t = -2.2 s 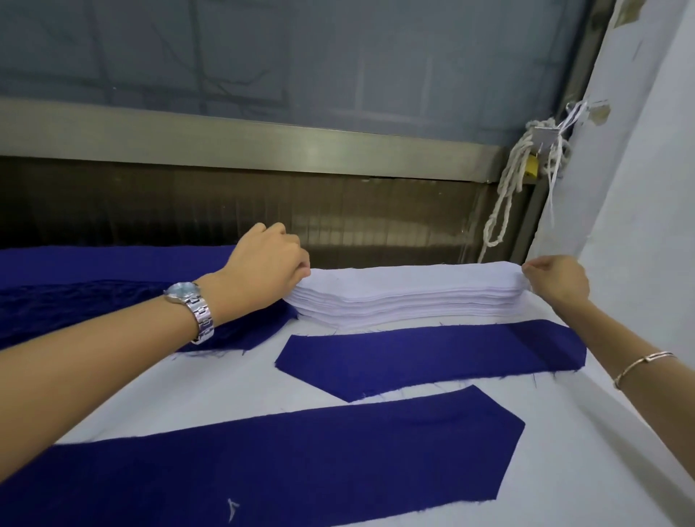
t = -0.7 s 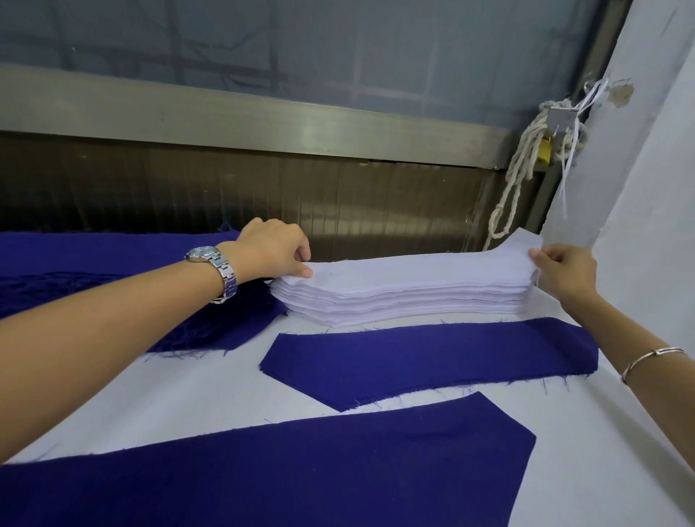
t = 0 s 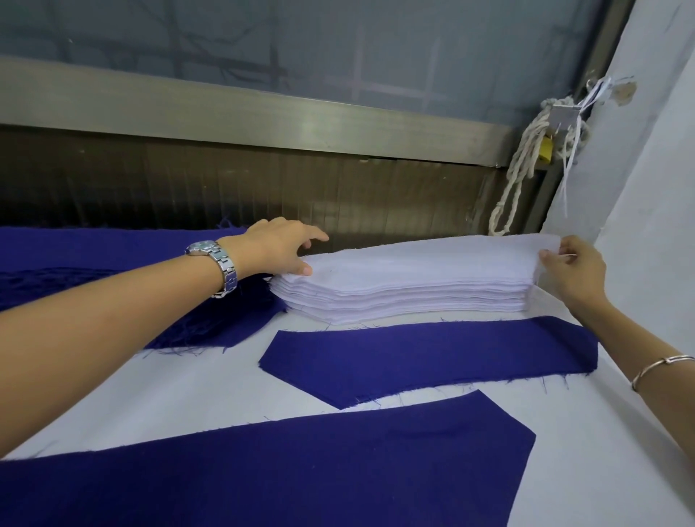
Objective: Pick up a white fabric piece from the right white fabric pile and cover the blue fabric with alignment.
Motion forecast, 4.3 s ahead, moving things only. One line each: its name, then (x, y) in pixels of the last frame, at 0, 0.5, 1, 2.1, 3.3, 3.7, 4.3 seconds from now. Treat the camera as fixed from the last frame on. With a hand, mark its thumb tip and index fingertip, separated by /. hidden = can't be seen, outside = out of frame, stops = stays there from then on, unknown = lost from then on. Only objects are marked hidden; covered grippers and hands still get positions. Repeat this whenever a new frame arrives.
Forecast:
white fabric piece: (418, 262) (421, 265) (429, 224) (275, 465) (275, 473) (274, 476) (265, 476)
left hand: (312, 269)/(328, 234) (317, 256)/(312, 251) (306, 187)/(301, 198) outside/(1, 480) outside outside outside
right hand: (544, 251)/(548, 252) (545, 255)/(551, 269) (581, 226)/(579, 227) (499, 421)/(520, 411) (488, 421)/(511, 413) (489, 428)/(508, 413) (504, 348)/(515, 361)

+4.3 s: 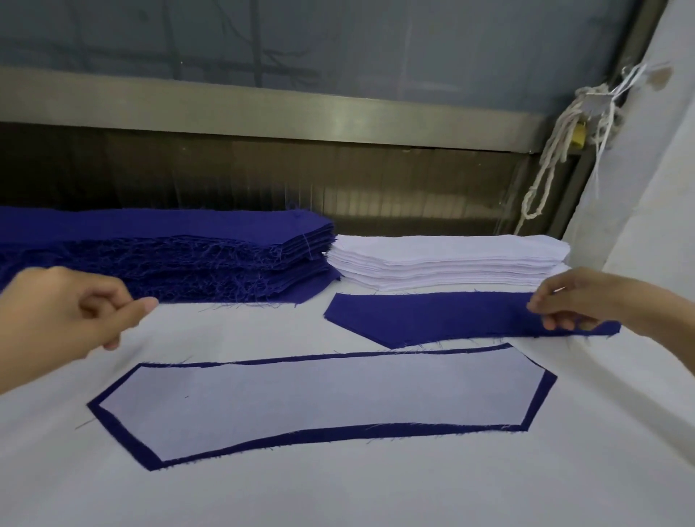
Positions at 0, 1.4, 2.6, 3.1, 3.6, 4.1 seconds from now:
white fabric piece: (447, 247) (438, 249) (450, 245) (459, 222) (421, 252) (355, 340)
left hand: (134, 300)/(118, 323) (362, 235)/(353, 237) (360, 242)/(367, 228) (361, 197)/(357, 202) (285, 221)/(284, 230) (173, 332)/(149, 357)
right hand: (531, 312)/(540, 322) (543, 242)/(545, 252) (557, 230)/(559, 230) (577, 214)/(576, 213) (550, 244)/(551, 250) (503, 315)/(522, 324)

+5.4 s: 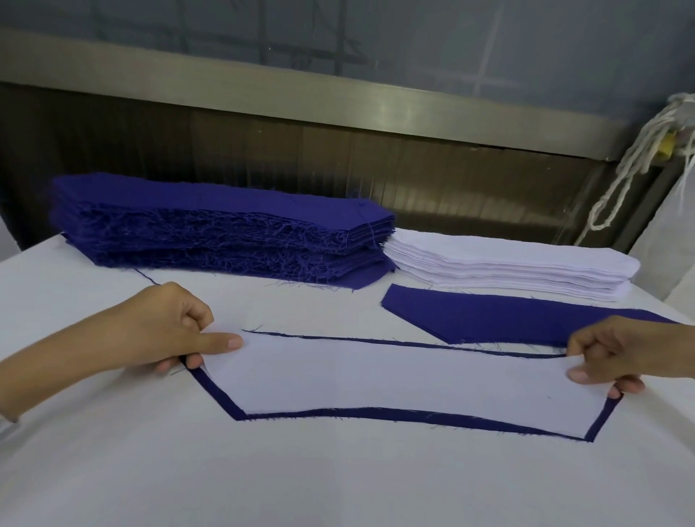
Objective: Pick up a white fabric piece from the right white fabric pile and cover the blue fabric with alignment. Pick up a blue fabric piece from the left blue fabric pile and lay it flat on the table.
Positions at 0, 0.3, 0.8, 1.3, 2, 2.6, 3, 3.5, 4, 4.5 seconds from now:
blue fabric piece: (226, 200) (226, 200) (226, 200) (226, 200) (226, 200) (226, 200) (228, 193) (229, 191) (233, 181) (238, 190)
left hand: (244, 347)/(175, 349) (234, 338)/(200, 350) (193, 279)/(159, 298) (207, 184)/(202, 184) (249, 191)/(233, 185) (269, 196)/(240, 195) (267, 198)/(238, 194) (269, 199)/(238, 191) (255, 195)/(255, 174) (164, 179)/(165, 167)
right hand: (565, 369)/(570, 370) (573, 373)/(587, 371) (564, 339)/(598, 357) (425, 220)/(422, 225) (360, 201)/(365, 198) (359, 204)/(358, 206) (360, 202)/(367, 196) (365, 187)/(366, 188) (369, 190)/(378, 193) (375, 199)/(370, 194)

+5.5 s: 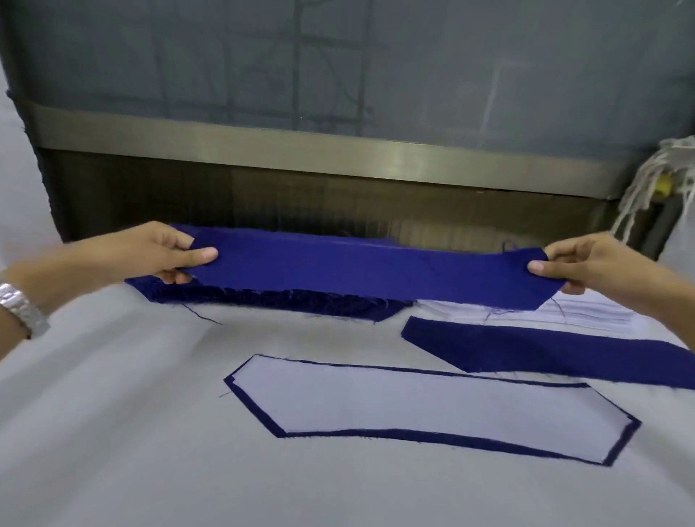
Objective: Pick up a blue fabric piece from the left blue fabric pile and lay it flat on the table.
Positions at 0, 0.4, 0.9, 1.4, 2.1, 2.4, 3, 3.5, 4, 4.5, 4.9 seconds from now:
blue fabric piece: (364, 269) (420, 371) (429, 408) (423, 408) (425, 408) (423, 407) (419, 409) (415, 409) (417, 409) (419, 408) (432, 372)
left hand: (212, 256)/(212, 276) (261, 343)/(260, 356) (267, 363)/(257, 385) (268, 362)/(250, 385) (266, 373)/(226, 388) (267, 375)/(223, 387) (266, 377)/(227, 391) (251, 370)/(235, 348) (269, 377)/(249, 371) (277, 352)/(257, 369) (281, 347)/(275, 349)
right hand: (533, 269)/(530, 275) (587, 365)/(605, 368) (580, 392)/(579, 392) (588, 392)/(587, 396) (583, 390)/(587, 392) (585, 392)/(588, 396) (595, 401)/(599, 404) (596, 410)/(611, 406) (593, 408)/(601, 405) (595, 414)/(578, 402) (616, 377)/(633, 380)

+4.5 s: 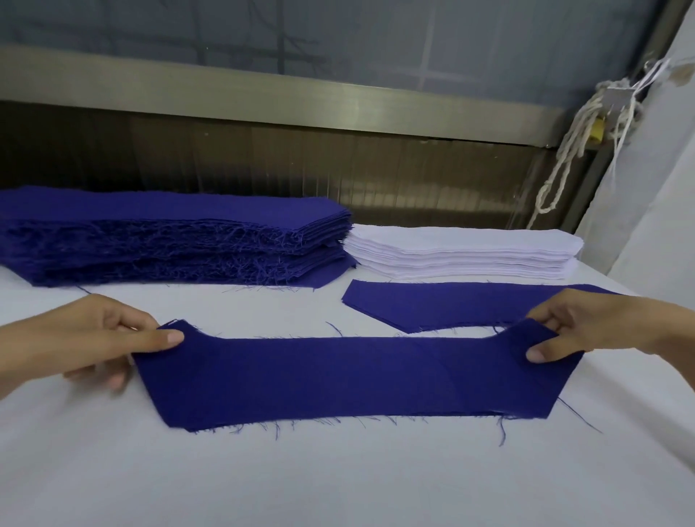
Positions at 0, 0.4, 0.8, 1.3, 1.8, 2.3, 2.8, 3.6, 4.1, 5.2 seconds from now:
blue fabric piece: (356, 376) (370, 339) (433, 281) (478, 291) (477, 301) (481, 300) (481, 303) (484, 304) (469, 303) (469, 303)
blue fabric piece: (174, 208) (174, 208) (174, 208) (174, 208) (174, 208) (174, 208) (174, 208) (174, 208) (174, 208) (190, 205)
left hand: (181, 336)/(173, 354) (187, 328)/(193, 329) (277, 260)/(265, 284) (362, 274)/(347, 290) (364, 287)/(343, 304) (366, 281)/(355, 299) (363, 287)/(339, 305) (344, 279)/(320, 300) (191, 199)/(185, 210) (103, 198)/(110, 191)
right hand: (528, 362)/(513, 351) (547, 324)/(562, 326) (576, 277)/(601, 279) (607, 288)/(636, 294) (605, 301)/(644, 304) (614, 294)/(637, 305) (620, 307)/(648, 316) (628, 308)/(639, 321) (455, 233)/(451, 233) (312, 200)/(322, 190)

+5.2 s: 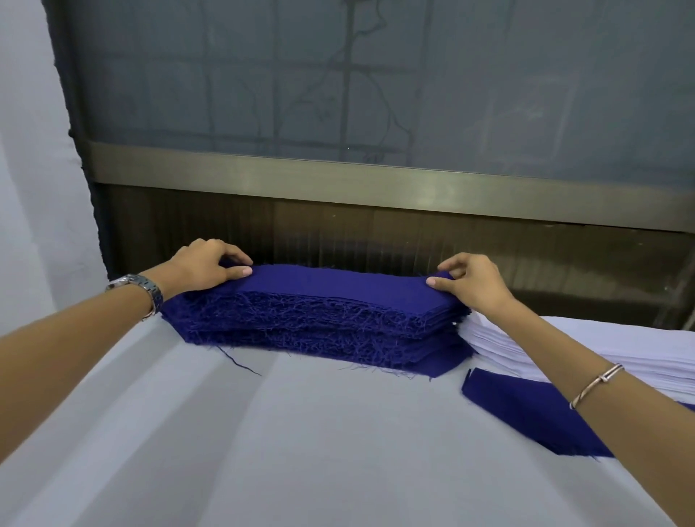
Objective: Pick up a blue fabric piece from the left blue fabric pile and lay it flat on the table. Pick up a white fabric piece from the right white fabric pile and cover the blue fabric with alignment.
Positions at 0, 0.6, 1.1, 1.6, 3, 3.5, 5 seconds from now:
blue fabric piece: (320, 281) (328, 279) (327, 274) (381, 293) (491, 502) (482, 495) (458, 503)
left hand: (248, 269)/(251, 262) (247, 269)/(273, 253) (231, 254)/(229, 245) (247, 250)/(259, 247) (322, 441)/(273, 414) (298, 434)/(239, 411) (484, 309)/(471, 310)
right hand: (426, 279)/(436, 270) (442, 272)/(447, 275) (458, 261)/(462, 264) (545, 287)/(551, 293) outside outside outside

